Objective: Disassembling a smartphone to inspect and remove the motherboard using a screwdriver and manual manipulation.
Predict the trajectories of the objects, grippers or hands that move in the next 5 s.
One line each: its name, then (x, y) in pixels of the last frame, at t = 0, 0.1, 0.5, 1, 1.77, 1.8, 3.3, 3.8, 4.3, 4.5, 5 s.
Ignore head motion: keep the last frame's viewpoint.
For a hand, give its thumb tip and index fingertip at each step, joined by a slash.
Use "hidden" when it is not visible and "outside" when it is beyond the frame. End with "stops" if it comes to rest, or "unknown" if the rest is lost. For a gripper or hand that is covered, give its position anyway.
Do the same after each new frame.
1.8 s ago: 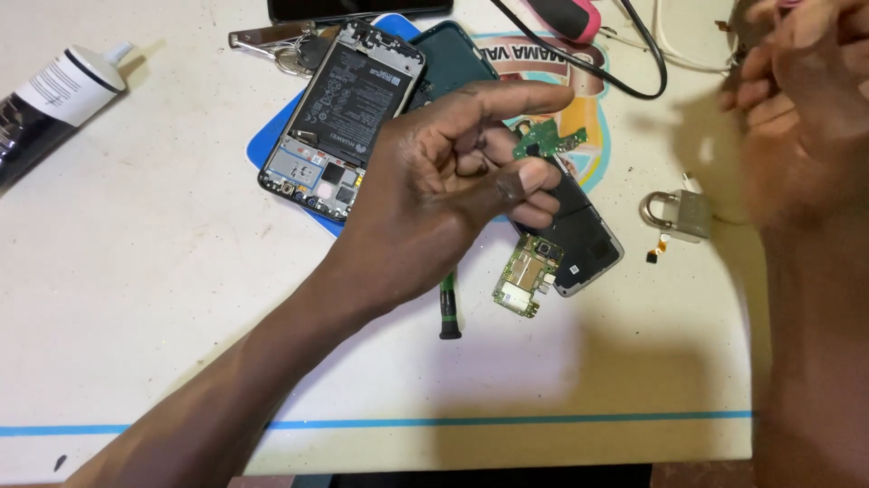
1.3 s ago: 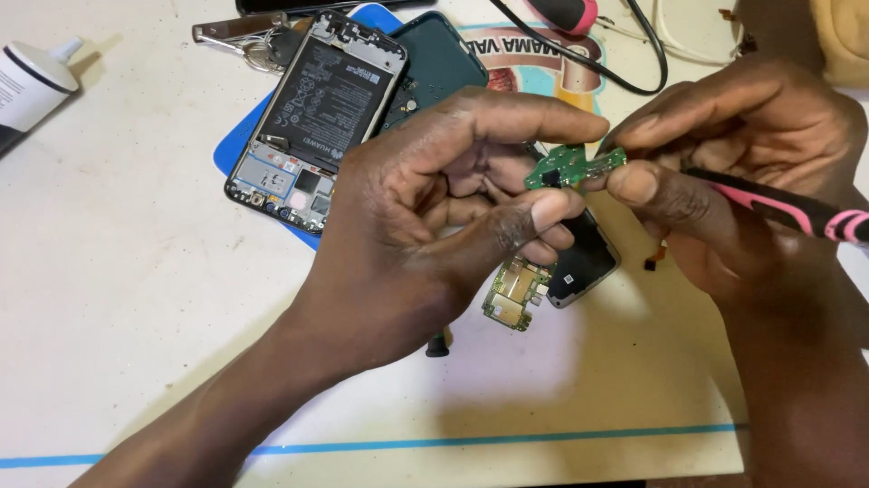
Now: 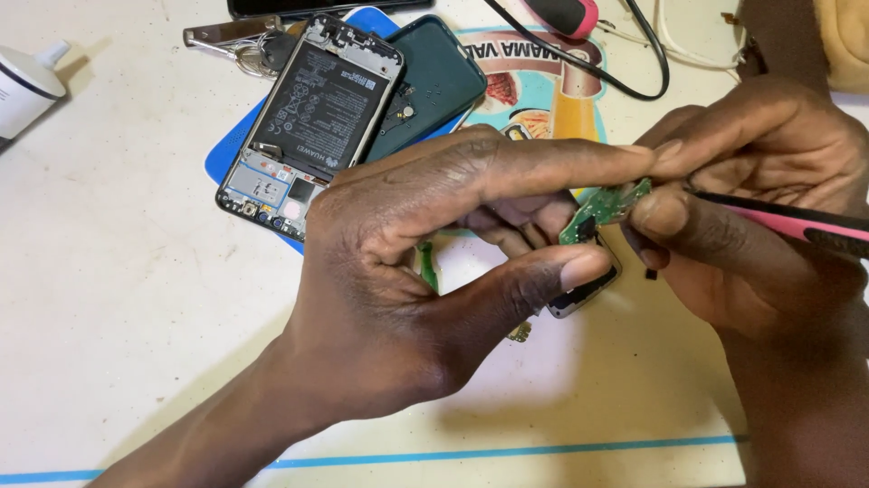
small green circuit board: (602, 210) (602, 211) (602, 210) (600, 208) (595, 204) (595, 204) (587, 186) (581, 180) (570, 182) (568, 183) (578, 187)
pink and black toothbrush: (828, 232) (831, 234) (834, 241) (838, 249) (840, 240) (840, 240) (840, 217) (824, 185) (804, 193) (800, 194) (814, 194)
left hand: (589, 248)/(611, 165) (588, 246)/(610, 162) (580, 236)/(607, 163) (583, 231)/(614, 163) (588, 240)/(612, 160) (588, 240)/(613, 160) (563, 229)/(585, 141) (540, 192)/(567, 198) (537, 182)/(549, 210) (537, 179)/(545, 210) (543, 197)/(553, 221)
right hand: (653, 208)/(673, 166) (655, 210)/(679, 166) (660, 220)/(681, 172) (660, 230)/(681, 182) (648, 216)/(670, 169) (648, 216)/(670, 167) (651, 187)/(654, 149) (637, 166)/(635, 157) (619, 165)/(607, 150) (624, 170)/(608, 153) (630, 173)/(623, 153)

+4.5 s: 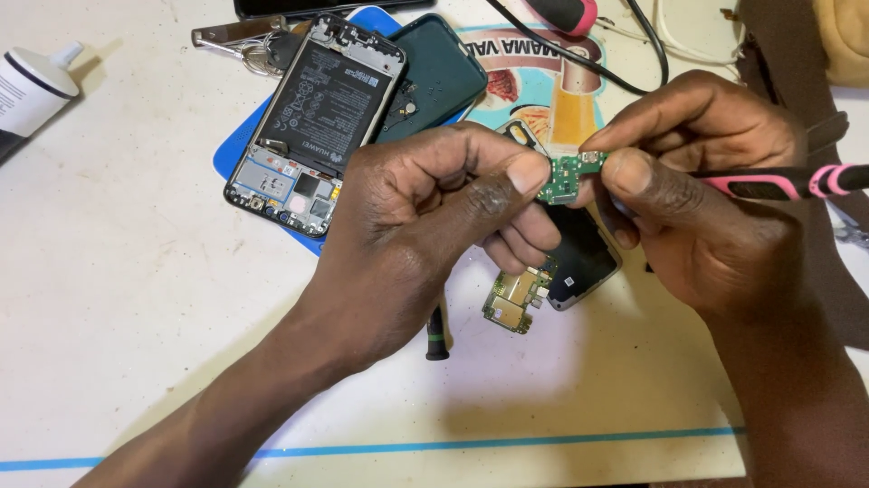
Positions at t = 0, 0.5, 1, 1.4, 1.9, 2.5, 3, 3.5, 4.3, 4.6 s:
small green circuit board: (568, 175) (577, 178) (570, 180) (551, 155) (502, 107) (511, 120) (520, 123) (559, 163) (582, 184) (584, 188)
pink and black toothbrush: (793, 183) (806, 182) (800, 181) (778, 175) (664, 87) (621, 126) (629, 128) (716, 125) (812, 181) (817, 183)
left hand: (537, 170)/(546, 201) (543, 186)/(553, 211) (531, 171)/(560, 201) (535, 180)/(539, 124) (484, 132)/(501, 96) (514, 163)/(511, 92) (525, 174)/(521, 99) (553, 207)/(556, 133) (575, 211)/(597, 148) (578, 213)/(600, 154)
right hand: (622, 162)/(607, 146) (628, 165)/(621, 146) (620, 156)/(609, 142) (608, 162)/(604, 136) (661, 79)/(616, 103) (609, 120)/(655, 114) (613, 126)/(667, 117) (637, 161)/(628, 108) (642, 186)/(652, 149) (642, 185)/(654, 152)

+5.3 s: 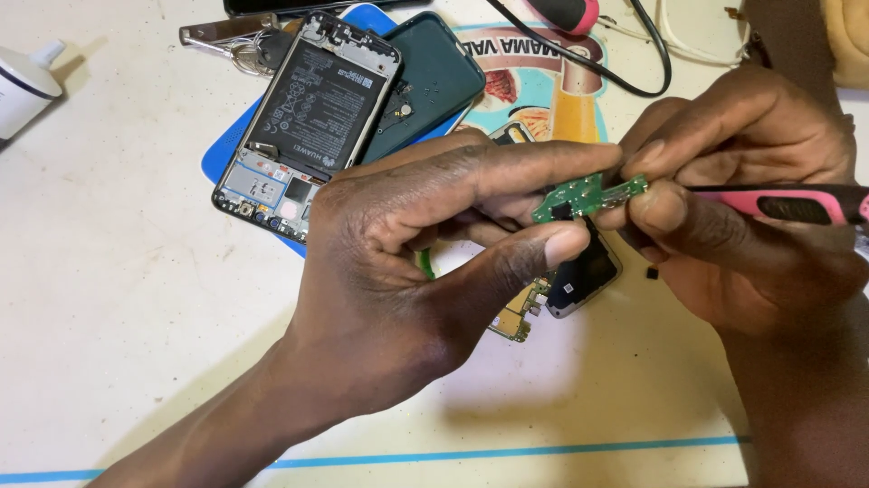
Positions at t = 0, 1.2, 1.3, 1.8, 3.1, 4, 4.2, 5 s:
small green circuit board: (585, 199) (589, 204) (589, 204) (591, 212) (576, 180) (576, 183) (570, 177) (470, 112)
pink and black toothbrush: (831, 205) (827, 199) (827, 198) (815, 185) (773, 168) (778, 183) (765, 170) (583, 121)
left hand: (578, 233)/(597, 155) (580, 243)/(598, 157) (582, 244)/(601, 158) (587, 254)/(609, 176) (566, 218)/(586, 148) (558, 205)/(592, 138) (562, 213)/(587, 135) (451, 124)/(470, 108)
right hand: (650, 205)/(656, 167) (657, 206)/(657, 168) (657, 206)/(657, 168) (646, 196)/(650, 165) (646, 183)/(642, 158) (649, 201)/(648, 165) (640, 188)/(641, 156) (589, 115)/(561, 157)

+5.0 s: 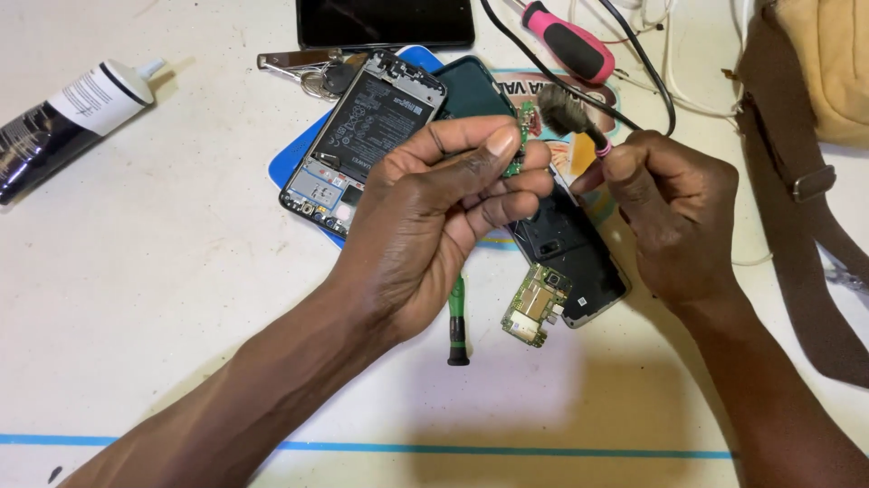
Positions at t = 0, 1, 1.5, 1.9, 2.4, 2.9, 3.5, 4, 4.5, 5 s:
small green circuit board: (521, 140) (529, 148) (523, 161) (518, 161) (513, 136) (514, 160) (530, 148) (512, 158) (509, 156) (513, 140)
pink and black toothbrush: (608, 155) (641, 154) (608, 163) (596, 168) (639, 150) (591, 161) (665, 114) (595, 164) (592, 156) (582, 153)
right hand: (615, 149)/(586, 184) (642, 154)/(618, 180) (606, 162)/(596, 187) (598, 173)/(584, 200) (647, 149)/(617, 184) (597, 163)/(576, 192) (681, 117)/(638, 149) (599, 165)/(584, 191) (597, 162)/(580, 188) (610, 142)/(616, 131)

